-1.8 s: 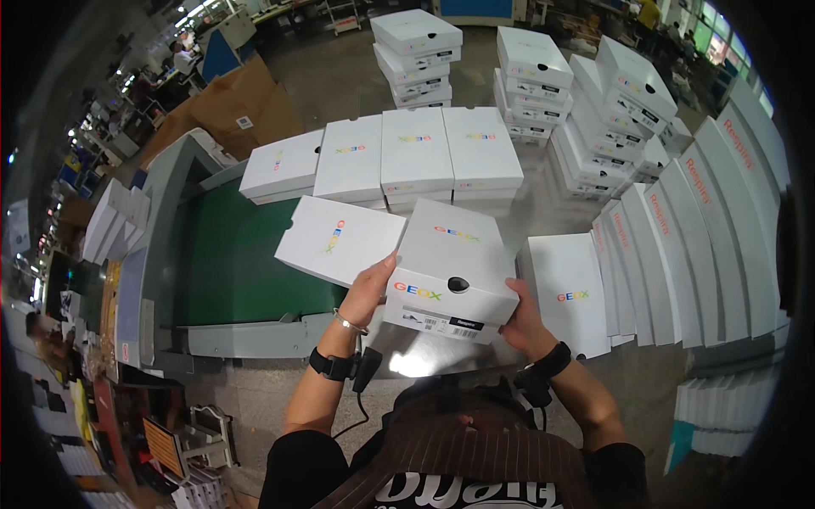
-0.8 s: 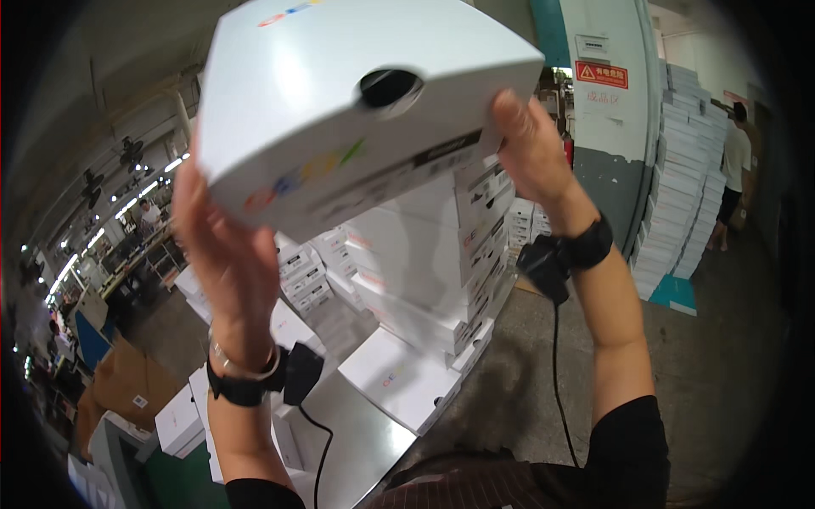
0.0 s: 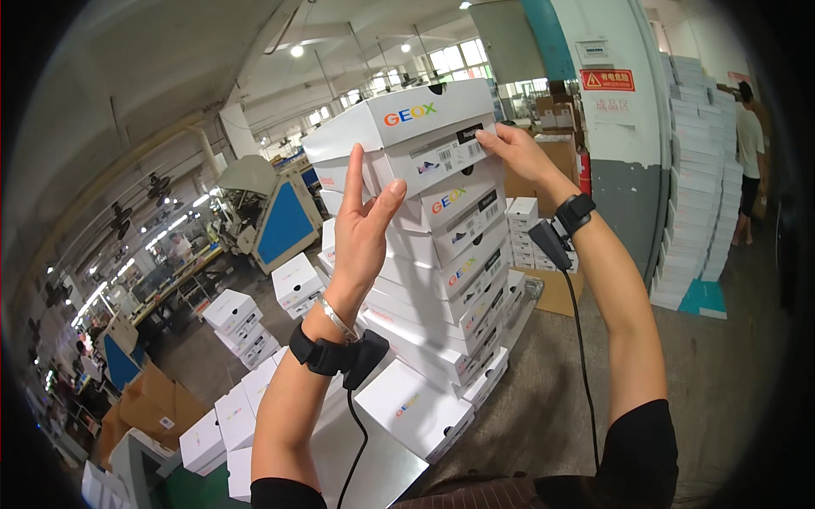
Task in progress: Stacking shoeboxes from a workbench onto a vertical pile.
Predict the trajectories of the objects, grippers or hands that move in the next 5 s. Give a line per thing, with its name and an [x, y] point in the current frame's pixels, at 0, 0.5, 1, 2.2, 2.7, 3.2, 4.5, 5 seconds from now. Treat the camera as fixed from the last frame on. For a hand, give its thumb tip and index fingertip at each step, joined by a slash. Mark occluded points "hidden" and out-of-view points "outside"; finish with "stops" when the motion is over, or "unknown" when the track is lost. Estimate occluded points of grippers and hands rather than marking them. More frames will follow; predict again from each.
white GEOX shoebox: [405, 140] [398, 140] [253, 285] [401, 396] stops
white GEOX shoebox: [239, 473] [239, 473] [239, 473] [266, 468] [299, 461] [335, 453] [379, 387] [379, 387]
white GEOX shoebox: [264, 386] [264, 386] [264, 386] [264, 386] [264, 386] [264, 386] [264, 386] [269, 403]
left hand: [399, 183]/[357, 149] [356, 161]/[342, 143] [233, 384]/[195, 344] [277, 475]/[256, 469] [277, 497]/[274, 500] [309, 466]/[327, 468] [304, 410]/[316, 418] [302, 427]/[308, 429]
right hand: [479, 137]/[476, 143] [466, 150]/[470, 143] [378, 315]/[379, 254] [461, 487]/[459, 483] [403, 504]/[406, 498] [367, 466]/[369, 469] [399, 461]/[392, 449] [359, 480]/[348, 471]

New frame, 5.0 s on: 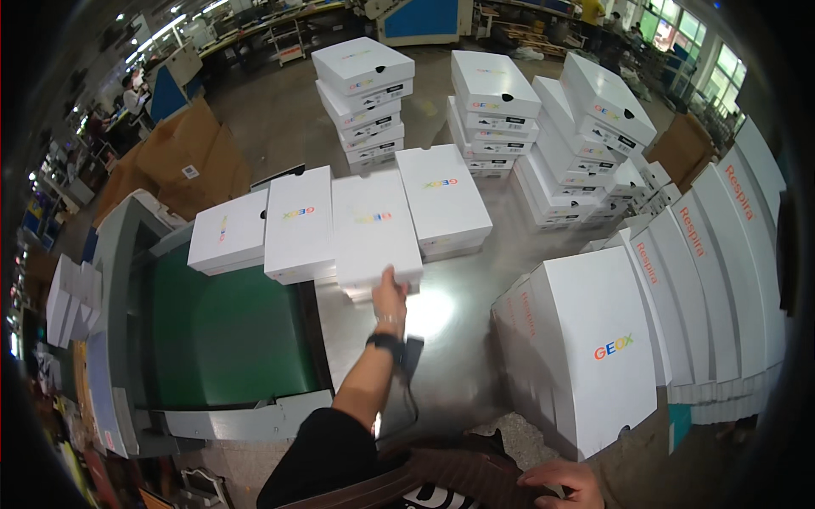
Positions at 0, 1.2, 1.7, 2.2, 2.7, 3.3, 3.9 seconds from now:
white GEOX shoebox: [376, 229] [411, 408] [408, 415] [641, 341] [650, 345] stops
white GEOX shoebox: hidden [201, 495] [201, 495] [201, 495] [201, 495] [286, 279] [337, 354]
left hand: [390, 271]/[394, 276] [415, 455]/[411, 442] [351, 456]/[372, 431] [562, 467]/[558, 414] [386, 287]/[384, 295] [251, 283]/[228, 278] [364, 399]/[352, 391]
right hand: [544, 498]/[534, 480] [447, 396]/[461, 394] [476, 446]/[470, 415] [690, 412]/[702, 389] [548, 455]/[547, 453] [506, 462]/[508, 453] [478, 448]/[476, 435]

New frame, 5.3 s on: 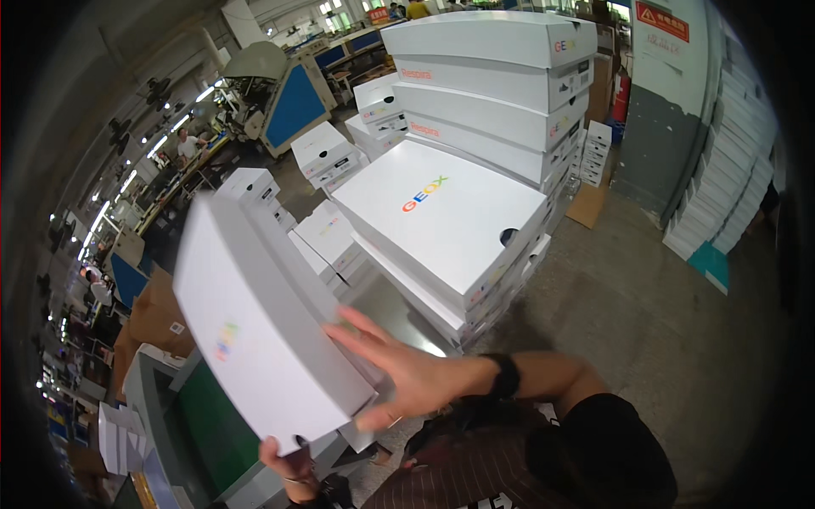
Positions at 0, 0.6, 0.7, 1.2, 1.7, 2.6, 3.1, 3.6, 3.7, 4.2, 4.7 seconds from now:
white GEOX shoebox: [265, 324] [432, 160] stops
white GEOX shoebox: [330, 237] [330, 237] [330, 237] [300, 267] [326, 322] [329, 354] [295, 319] [311, 153] [388, 88] [430, 111] [430, 111]
left hand: [274, 439]/[278, 406] [490, 315]/[431, 246] [459, 318]/[408, 256] [314, 291]/[323, 299] [336, 365]/[341, 366] [344, 396]/[343, 389] [278, 378]/[293, 370] [159, 343]/[187, 270] [204, 280]/[236, 191] [484, 264]/[412, 182] [343, 263]/[335, 271]
right hand: [369, 418]/[345, 332] [546, 201]/[551, 174] [558, 213]/[560, 191] [499, 397]/[500, 390] [449, 386]/[453, 382] [357, 338]/[381, 336] [328, 318]/[337, 298] [475, 181]/[467, 91] [572, 89]/[534, 59] [573, 154]/[583, 123] [548, 383]/[552, 378]

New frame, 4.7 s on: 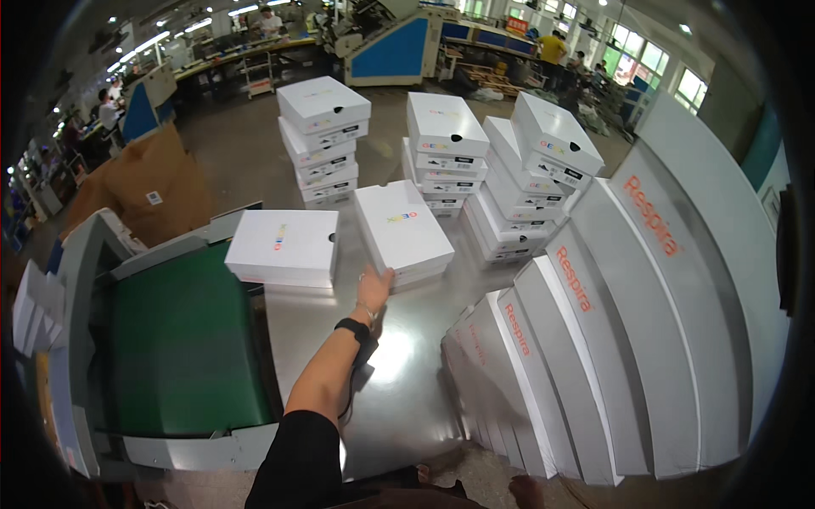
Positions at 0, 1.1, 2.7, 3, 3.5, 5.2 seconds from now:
white GEOX shoebox: [402, 230] [347, 402] [368, 413] [355, 394] hidden [745, 170]
white GEOX shoebox: hidden [129, 344] [129, 344] hidden hidden [272, 320]
left hand: [394, 271]/[374, 269] [277, 428]/[232, 412] [313, 429]/[336, 424] [253, 467]/[269, 448] outside [239, 311]/[219, 313]
right hand: [513, 487]/[516, 482] [412, 443]/[411, 429] [429, 447]/[432, 404] [449, 486]/[479, 435] unknown

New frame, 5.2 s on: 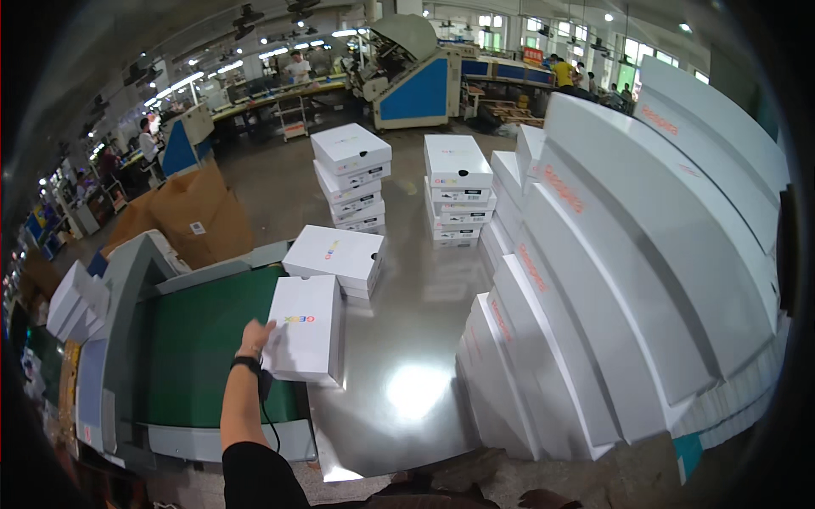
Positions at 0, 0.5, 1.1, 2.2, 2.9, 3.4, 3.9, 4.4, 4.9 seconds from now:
white GEOX shoebox: [304, 327] [379, 371] [383, 396] [752, 150] hidden hidden hidden hidden hidden
left hand: [275, 322]/[257, 324] [391, 429]/[392, 420] [335, 418]/[338, 418] unknown
right hand: [521, 505]/[518, 499] [439, 482]/[442, 475] [407, 432]/[404, 436] unknown

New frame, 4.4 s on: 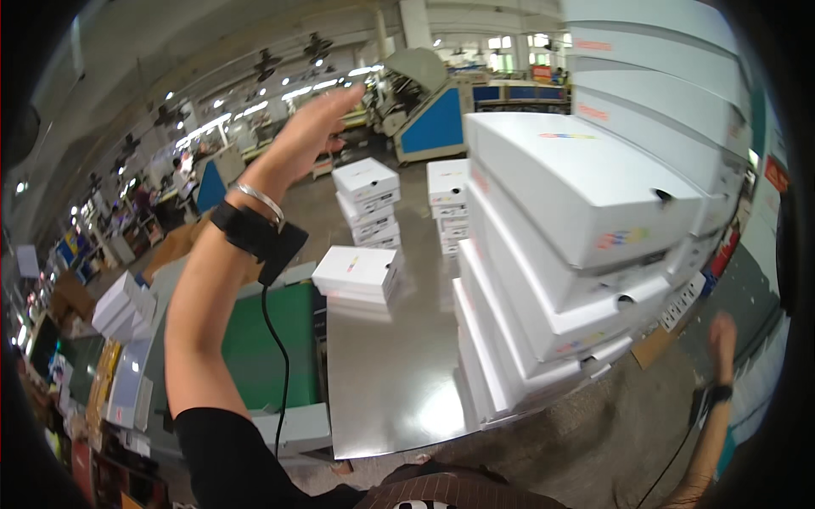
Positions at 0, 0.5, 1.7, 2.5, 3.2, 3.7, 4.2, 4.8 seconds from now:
white GEOX shoebox: [357, 271] [340, 279] [375, 398] [262, 245] [557, 118] [561, 128] stops
white GEOX shoebox: hidden hidden hidden hidden [198, 495] [198, 495] [198, 495] [265, 336]
left hand: [356, 91]/[348, 99] [348, 291]/[347, 303] [335, 416]/[357, 420] [181, 423]/[201, 368] [596, 250]/[546, 174] [431, 394]/[420, 386] [467, 434]/[461, 406] [353, 388]/[347, 392]
right hand: [718, 320]/[715, 327] outside [420, 395]/[414, 400] [419, 454]/[463, 336] [683, 223]/[684, 193] [561, 397]/[557, 396] [533, 401]/[530, 399] [520, 419]/[516, 426]

